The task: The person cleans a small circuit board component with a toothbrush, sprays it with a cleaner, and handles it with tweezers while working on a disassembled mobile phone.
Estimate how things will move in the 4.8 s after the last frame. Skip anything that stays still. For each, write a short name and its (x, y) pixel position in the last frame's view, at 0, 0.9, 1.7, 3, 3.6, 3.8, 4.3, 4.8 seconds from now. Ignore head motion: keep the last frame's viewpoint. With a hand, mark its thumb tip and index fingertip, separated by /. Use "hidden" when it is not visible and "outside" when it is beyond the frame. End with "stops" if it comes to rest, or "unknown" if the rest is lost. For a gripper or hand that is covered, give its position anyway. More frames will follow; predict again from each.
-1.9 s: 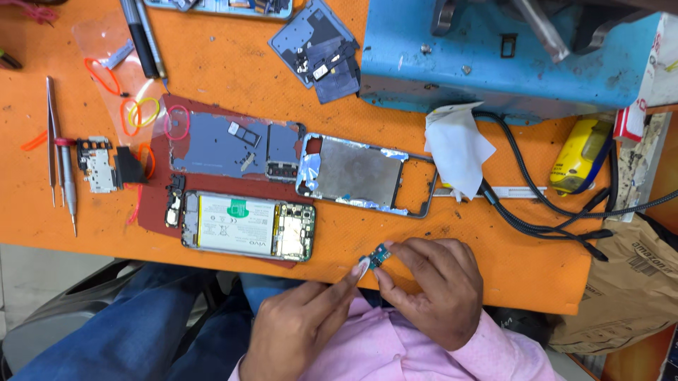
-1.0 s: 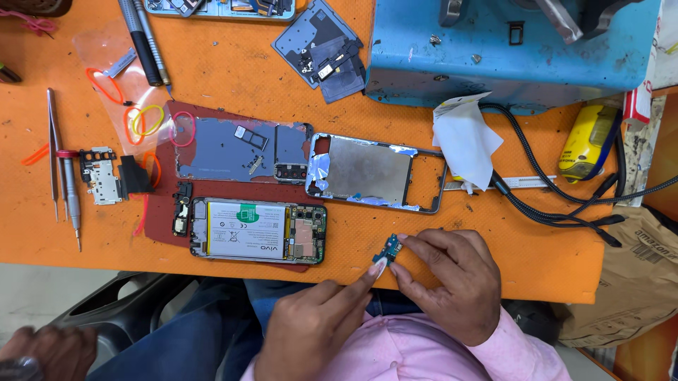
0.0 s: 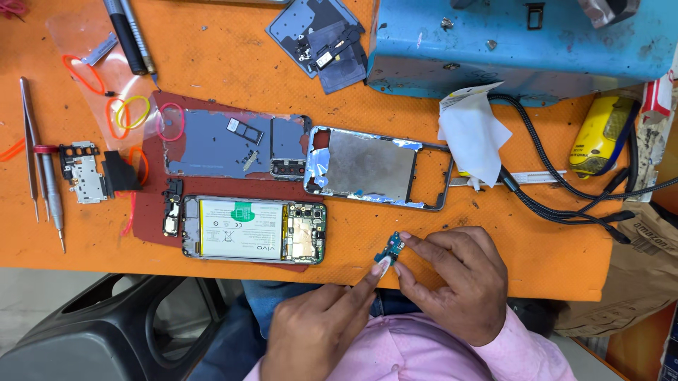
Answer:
small blue-green circuit board: (391, 248) (391, 246) (386, 260) (386, 257) (382, 260) (388, 258) (390, 259) (424, 261)
pink and white toothbrush: (380, 269) (377, 267) (358, 266) (380, 251) (385, 254) (384, 262) (372, 254) (399, 233)
left hand: (372, 300)/(378, 268) (369, 302)/(376, 266) (360, 297)/(356, 256) (368, 303)/(377, 258) (369, 301)/(381, 259) (368, 304)/(380, 261) (358, 291)/(361, 252) (393, 264)/(402, 218)
right hand: (402, 263)/(409, 234) (403, 264)/(408, 234) (394, 275)/(396, 244) (398, 269)/(403, 258) (392, 272)/(400, 258) (397, 268)/(402, 249) (398, 272)/(407, 254) (435, 267)/(445, 257)

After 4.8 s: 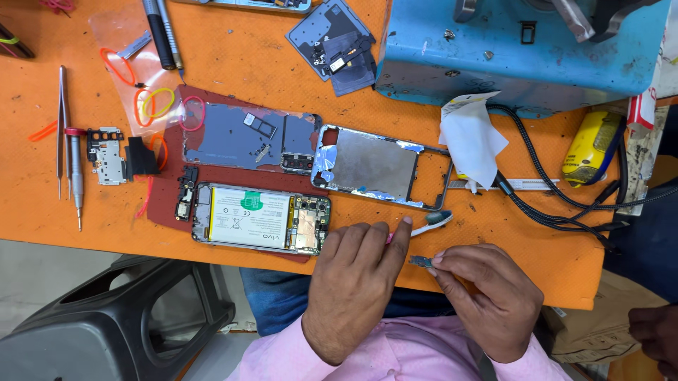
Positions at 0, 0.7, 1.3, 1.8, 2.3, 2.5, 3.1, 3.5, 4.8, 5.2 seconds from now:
small blue-green circuit board: (423, 261) (393, 253) (396, 254) (393, 254) (395, 256) (394, 255) stops
pink and white toothbrush: (400, 235) (384, 236) stops
metal tweezers: (63, 130) (63, 130) (62, 114) (3, 257) (344, 312) (340, 306) (352, 312) (327, 300) (336, 296) (329, 305)
left hand: (393, 261)/(403, 216) (28, 174)/outside (52, 162)/(42, 143) (40, 264)/(47, 259) (387, 277)/(376, 268) (382, 276)/(373, 265) (385, 276)/(380, 266) (381, 282)/(375, 274) (373, 276)/(372, 268) (372, 281)/(372, 269)
right hand: (434, 268)/(444, 258) (405, 260)/(407, 242) (405, 259)/(410, 245) (402, 263)/(405, 245) (406, 265)/(407, 248) stops

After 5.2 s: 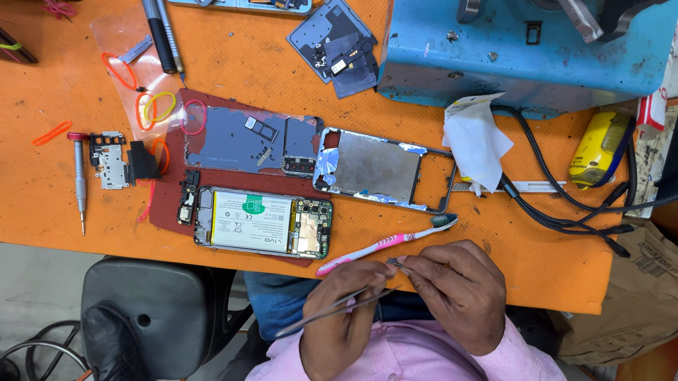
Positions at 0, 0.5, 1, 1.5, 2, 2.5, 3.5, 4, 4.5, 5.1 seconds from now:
small blue-green circuit board: (394, 262) (499, 268) (448, 254) (437, 251) (428, 255) (457, 242) (471, 264) (467, 263) (462, 262) (458, 226)
metal tweezers: (333, 310) (422, 251) (427, 238) stops
yellow spray can: outside outside outside outside (36, 211) (353, 368) (473, 356) (473, 358) (408, 350) (443, 319)
left hand: (376, 286)/(376, 274) (380, 297)/(388, 257) outside outside (21, 108)/outside (354, 347)/(319, 278) outside/(425, 276) (475, 376)/(452, 287) (399, 346)/(374, 219) (450, 319)/(441, 254)
right hand: (405, 269)/(408, 256) (493, 265)/(502, 268) (448, 258)/(458, 251) (438, 256)/(448, 246) (434, 260)/(445, 249) (465, 248)/(478, 239) (464, 271)/(463, 260) (422, 298)/(424, 270) (464, 268)/(477, 258) (463, 241)/(484, 223)

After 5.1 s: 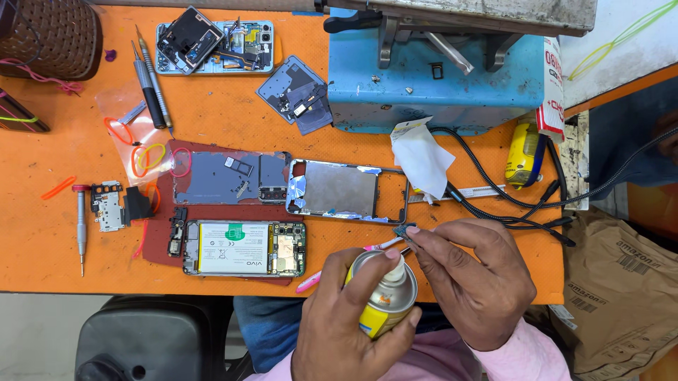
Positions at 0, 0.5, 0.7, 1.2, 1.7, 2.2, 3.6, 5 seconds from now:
small blue-green circuit board: (405, 232) (407, 231) (406, 231) (407, 232) (404, 232) (420, 238) (437, 271) (369, 279)
metal tweezers: (400, 257) (400, 257) (400, 257) (400, 257) (400, 257) (400, 257) (400, 271) (329, 349)
yellow spray can: (379, 294) (383, 285) (382, 284) (383, 283) (372, 289) outside (45, 184) hidden
left hand: (413, 317)/(389, 253) (420, 307)/(394, 241) (419, 304)/(394, 240) (420, 305)/(392, 241) (413, 313)/(383, 248) outside (363, 315)/(364, 281) (358, 306)/(349, 287)
right hand: (414, 246)/(421, 225) (419, 245)/(422, 226) (420, 246)/(423, 227) (420, 249)/(425, 229) (418, 246)/(423, 231) (418, 238)/(425, 226) (438, 274)/(443, 260) (382, 287)/(378, 271)

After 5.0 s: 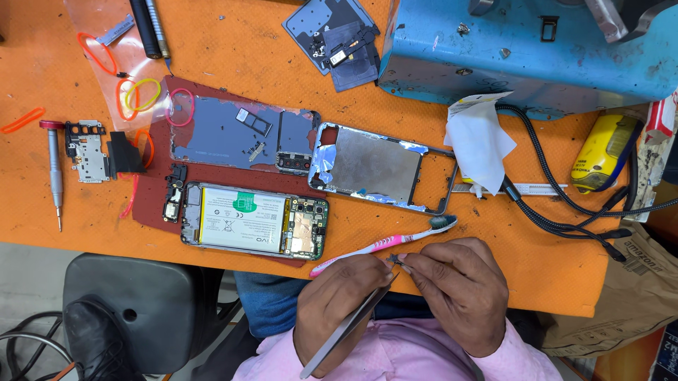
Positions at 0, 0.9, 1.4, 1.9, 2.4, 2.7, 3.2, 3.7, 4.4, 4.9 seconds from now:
metal tweezers: (345, 328) (346, 326) (337, 317) (348, 329) (329, 316) (334, 316) (369, 345) (344, 327) (343, 328) (382, 336)

